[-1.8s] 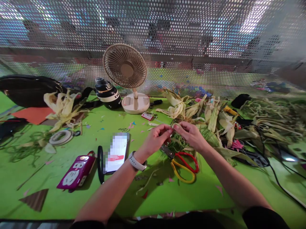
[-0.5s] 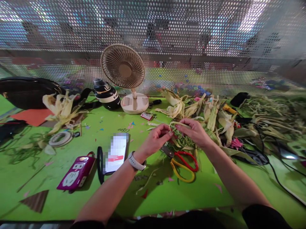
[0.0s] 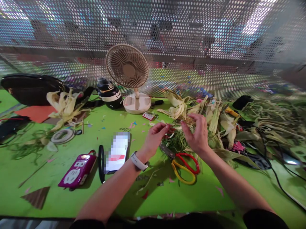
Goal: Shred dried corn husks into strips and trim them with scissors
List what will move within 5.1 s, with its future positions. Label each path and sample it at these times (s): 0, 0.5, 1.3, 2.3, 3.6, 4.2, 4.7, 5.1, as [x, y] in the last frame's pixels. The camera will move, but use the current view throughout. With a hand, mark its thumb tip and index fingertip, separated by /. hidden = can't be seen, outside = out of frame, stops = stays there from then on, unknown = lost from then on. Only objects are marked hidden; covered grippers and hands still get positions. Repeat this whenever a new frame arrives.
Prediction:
thin pale green corn husk strip: [174, 125] [172, 127] [176, 128] [176, 128] [175, 128] [175, 128] [171, 131] [172, 132]
left hand: [172, 126]/[170, 128] [173, 128]/[170, 128] [174, 130]/[171, 132] [174, 132]/[175, 135] [172, 131]/[167, 142] [173, 130]/[168, 139] [172, 129]/[170, 131] [172, 127]/[170, 132]
right hand: [181, 124]/[185, 118] [172, 131]/[171, 133] [180, 125]/[180, 130] [179, 125]/[177, 128] [178, 126]/[177, 129] [178, 124]/[178, 127] [176, 131]/[173, 134] [175, 135]/[175, 137]

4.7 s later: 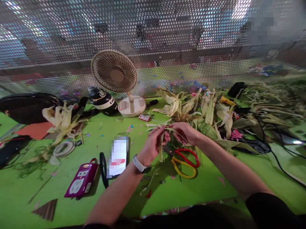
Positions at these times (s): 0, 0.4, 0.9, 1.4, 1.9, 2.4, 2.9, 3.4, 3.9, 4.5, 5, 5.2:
thin pale green corn husk strip: [166, 129] [167, 130] [169, 132] [166, 127] [162, 125] [161, 124] [161, 124] [162, 125] [163, 127] [166, 124] stops
left hand: [166, 127]/[165, 130] [165, 126]/[165, 130] [169, 130]/[167, 133] [166, 126]/[163, 125] [161, 125]/[160, 124] [165, 127]/[162, 123] [164, 127]/[161, 123] [164, 126]/[162, 124] [163, 128]/[164, 125] [168, 131]/[168, 121] [162, 128]/[162, 120] [164, 128]/[164, 121]
right hand: [172, 128]/[168, 132] [170, 133]/[171, 135] [172, 134]/[174, 134] [170, 126]/[174, 129] [170, 130]/[169, 130] [166, 137]/[164, 134] [166, 136]/[164, 136] [167, 137]/[168, 139] [168, 131]/[167, 133] [167, 127]/[170, 134] [167, 128]/[168, 134] [167, 129]/[166, 134]

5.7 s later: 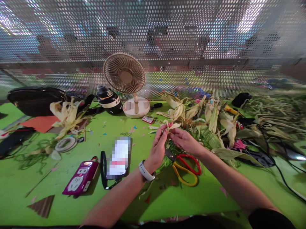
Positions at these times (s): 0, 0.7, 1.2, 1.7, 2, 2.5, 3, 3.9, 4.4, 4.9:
thin pale green corn husk strip: [169, 128] [171, 130] [172, 132] [170, 131] [170, 131] [171, 135] [173, 134] stops
left hand: [168, 132]/[169, 124] [170, 134]/[171, 132] [173, 137]/[174, 134] [168, 131]/[169, 138] [167, 131]/[168, 132] [169, 132]/[169, 131] [172, 134]/[173, 138] [174, 136]/[173, 131] stops
right hand: [169, 135]/[169, 138] [173, 136]/[175, 140] [174, 137]/[171, 140] [172, 134]/[176, 139] [174, 135]/[172, 132] [176, 138]/[169, 138] [175, 136]/[171, 135] [180, 138]/[175, 138] [181, 135]/[175, 134] [177, 137]/[173, 137]

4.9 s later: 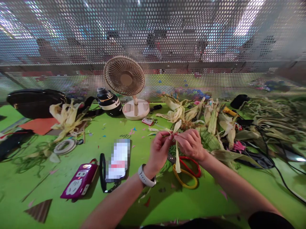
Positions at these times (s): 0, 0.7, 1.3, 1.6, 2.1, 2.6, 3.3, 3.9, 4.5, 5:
thin pale green corn husk strip: [174, 134] [173, 131] [168, 129] [168, 134] [169, 129] [173, 136] [174, 132] [174, 132] [171, 135] [172, 135]
left hand: [174, 136]/[172, 135] [176, 141]/[173, 138] [166, 129]/[165, 129] [168, 131]/[167, 132] [168, 131]/[167, 129] [175, 138]/[174, 138] [178, 142]/[177, 141] [172, 135]/[169, 133] [177, 140]/[176, 138] [177, 140]/[176, 138]
right hand: [177, 139]/[173, 139] [173, 132]/[175, 128] [174, 130]/[174, 132] [171, 138]/[172, 137] [173, 131]/[173, 135] [176, 135]/[174, 135] [176, 132]/[175, 131] [189, 135]/[185, 129] [176, 139]/[173, 138] [179, 136]/[173, 136]

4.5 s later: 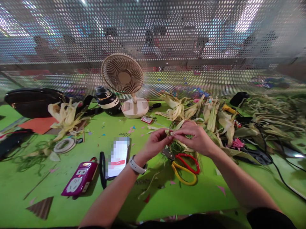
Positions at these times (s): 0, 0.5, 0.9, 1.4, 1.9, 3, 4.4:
thin pale green corn husk strip: [170, 132] [170, 133] [170, 136] [169, 140] [169, 138] [177, 132] [176, 135]
left hand: [175, 138]/[175, 135] [176, 137]/[175, 136] [178, 141]/[173, 143] [178, 148]/[174, 146] [178, 147]/[172, 145] [172, 134]/[172, 129] [178, 138]/[178, 141]
right hand: [175, 137]/[172, 136] [178, 134]/[172, 134] [177, 138]/[172, 138] [176, 140]/[168, 140] [171, 139]/[166, 133] [183, 120]/[180, 124] [174, 127]/[178, 136]

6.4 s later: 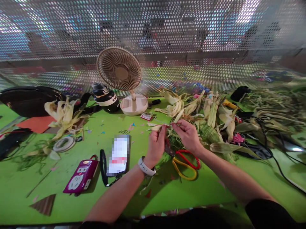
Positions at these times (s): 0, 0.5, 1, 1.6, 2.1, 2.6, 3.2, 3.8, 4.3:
thin pale green corn husk strip: [169, 125] [171, 125] [174, 129] [175, 127] [176, 129] [176, 129] [175, 128] [170, 126] [169, 126]
left hand: [168, 126]/[169, 132] [170, 128]/[167, 132] [172, 136]/[170, 139] [173, 133]/[172, 140] [181, 138]/[177, 133] [180, 137]/[176, 135] [176, 134]/[172, 129] [167, 128]/[163, 124] [168, 128]/[162, 127]
right hand: [172, 125]/[172, 128] [175, 124]/[175, 128] [177, 123]/[178, 128] [178, 123]/[180, 128] [177, 121]/[177, 122] [175, 122]/[175, 126] [177, 120]/[175, 127] [170, 130]/[168, 131] [172, 131]/[166, 127]

